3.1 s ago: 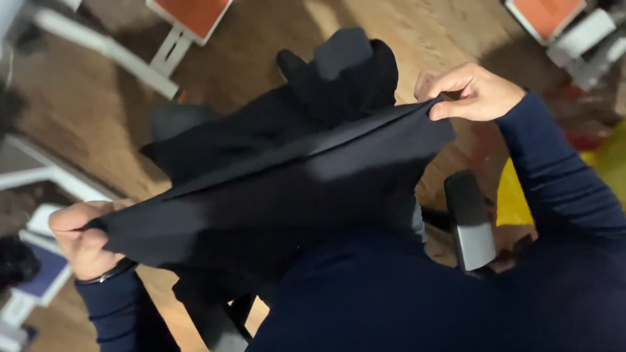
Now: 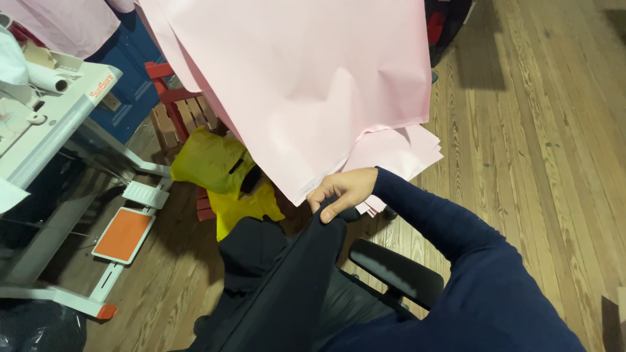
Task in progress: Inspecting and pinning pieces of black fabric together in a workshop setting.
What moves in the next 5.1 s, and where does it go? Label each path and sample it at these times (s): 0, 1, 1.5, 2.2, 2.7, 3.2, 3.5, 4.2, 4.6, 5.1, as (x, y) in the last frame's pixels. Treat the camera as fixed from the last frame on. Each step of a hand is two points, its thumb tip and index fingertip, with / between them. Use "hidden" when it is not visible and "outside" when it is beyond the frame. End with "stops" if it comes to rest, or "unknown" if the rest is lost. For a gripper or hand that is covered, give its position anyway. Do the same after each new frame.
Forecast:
black fabric garment: (269, 293) (266, 294) (261, 298) (271, 295) (252, 341) (234, 337) (239, 334) (251, 325) (242, 327) (251, 317)
right hand: (324, 223)/(323, 224) (315, 224)/(316, 224) (307, 224)/(309, 224) (307, 224)/(309, 225) (284, 213)/(286, 213) (299, 205)/(294, 201) (310, 194)/(312, 194) (275, 228)/(282, 226) (282, 216)/(291, 217) (280, 222)/(291, 223)

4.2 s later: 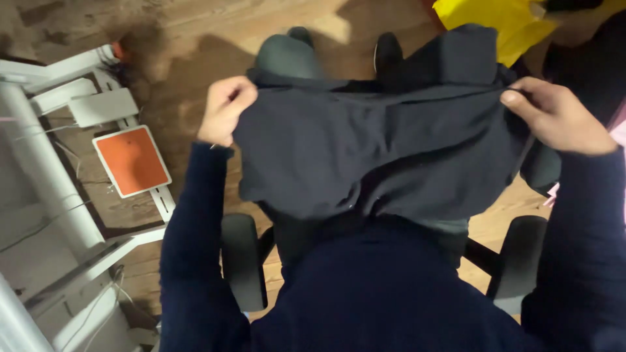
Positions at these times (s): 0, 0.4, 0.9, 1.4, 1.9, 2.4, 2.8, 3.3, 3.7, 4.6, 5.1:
black fabric garment: (377, 137) (383, 139) (398, 143) (409, 143) (413, 134) (391, 131) (375, 135) (332, 142) (313, 142) (318, 136) (323, 135)
left hand: (253, 93)/(252, 100) (249, 107)/(233, 98) (373, 123)/(364, 105) (398, 113)/(388, 98) (405, 116)/(406, 104) (364, 137)/(330, 108) (276, 128)/(248, 115) (273, 116)/(258, 108) (263, 122)/(259, 118) (261, 120)/(249, 108) (272, 122)/(267, 102)
right hand: (510, 101)/(511, 105) (537, 104)/(536, 116) (528, 108)/(525, 120) (524, 113)/(522, 119) (463, 116)/(468, 90) (409, 116)/(416, 106) (409, 107)/(423, 100) (348, 120)/(351, 84) (300, 118)/(301, 105) (306, 119)/(312, 105) (306, 117)/(310, 104)

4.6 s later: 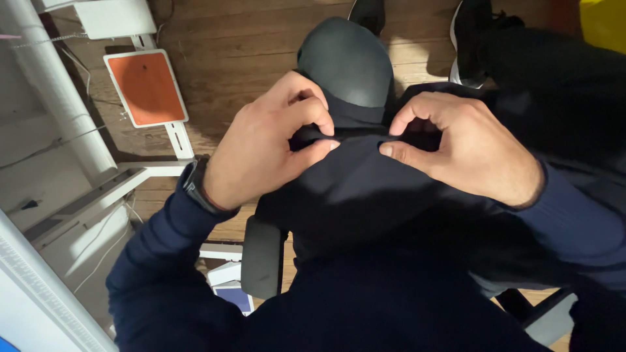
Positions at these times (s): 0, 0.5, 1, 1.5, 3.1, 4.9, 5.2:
black fabric garment: (401, 186) (409, 186) (411, 184) (441, 182) hidden (389, 149) (387, 143)
left hand: (333, 148)/(322, 133) (346, 152)/(345, 124) (373, 158)/(366, 135) (364, 152)/(372, 132) unknown
right hand: (386, 150)/(397, 132) (389, 152)/(397, 133) (397, 147)/(401, 132) (450, 138)/(429, 137) outside outside unknown

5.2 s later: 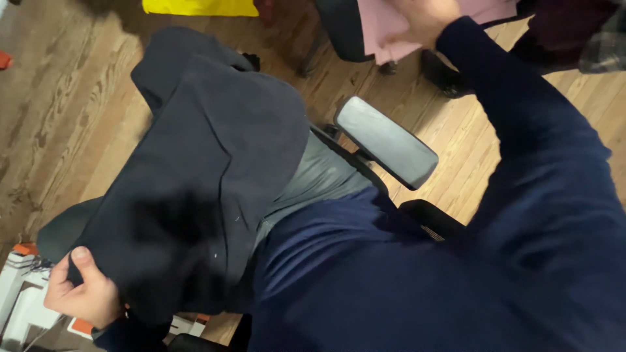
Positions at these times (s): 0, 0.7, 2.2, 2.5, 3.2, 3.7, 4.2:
black fabric garment: (196, 176) (197, 173) (186, 203) (174, 219) (164, 212) (192, 185) (176, 178)
left hand: (85, 258)/(84, 255) (82, 257)/(79, 251) (66, 323)/(61, 323) (91, 256)/(77, 254) (74, 272)/(64, 270) (90, 269)/(86, 273) (117, 289)/(101, 284)

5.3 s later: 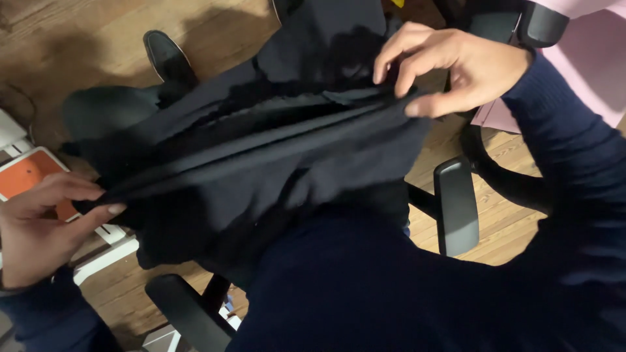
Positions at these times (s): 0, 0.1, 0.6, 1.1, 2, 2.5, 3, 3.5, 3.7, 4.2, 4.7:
black fabric garment: (279, 156) (278, 156) (262, 166) (252, 174) (262, 154) outside (257, 127) (256, 130) (258, 131) (230, 163) (228, 166)
left hand: (112, 209)/(100, 203) (112, 206)/(100, 200) (60, 196)/(55, 196) (59, 205)/(54, 207) (2, 269)/(5, 265) unknown
right hand: (408, 115)/(402, 101) (416, 98)/(416, 91) (453, 34)/(387, 77) (414, 116)/(385, 101) outside unknown

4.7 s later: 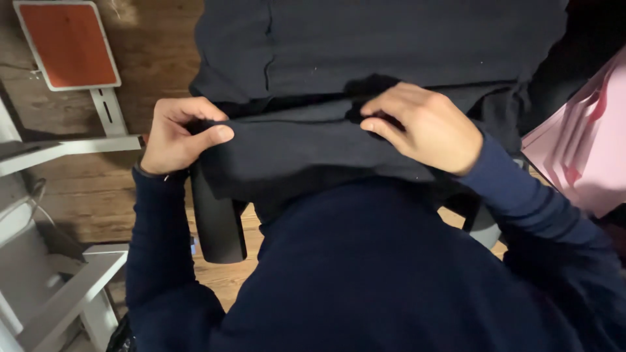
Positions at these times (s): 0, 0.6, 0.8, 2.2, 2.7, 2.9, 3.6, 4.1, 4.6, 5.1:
black fabric garment: (357, 98) (349, 93) (348, 91) (344, 95) (336, 95) (334, 94) (337, 98) (341, 97) (337, 94) (334, 91)
left hand: (229, 130)/(225, 125) (226, 140)/(221, 133) (226, 141)/(221, 134) (223, 156)/(215, 143) (223, 159)/(212, 148) (222, 160)/(211, 148) (219, 161)/(211, 151) (217, 157)/(203, 144) (216, 155)/(203, 143) (240, 125)/(220, 107)
right hand: (365, 128)/(369, 112) (381, 118)/(371, 101) (375, 115)/(374, 97) (375, 134)/(380, 122) (369, 134)/(372, 124) (369, 136)/(372, 127) (383, 149)/(385, 137) (395, 121)/(402, 111) (396, 112)/(399, 106) (384, 102)/(384, 89)

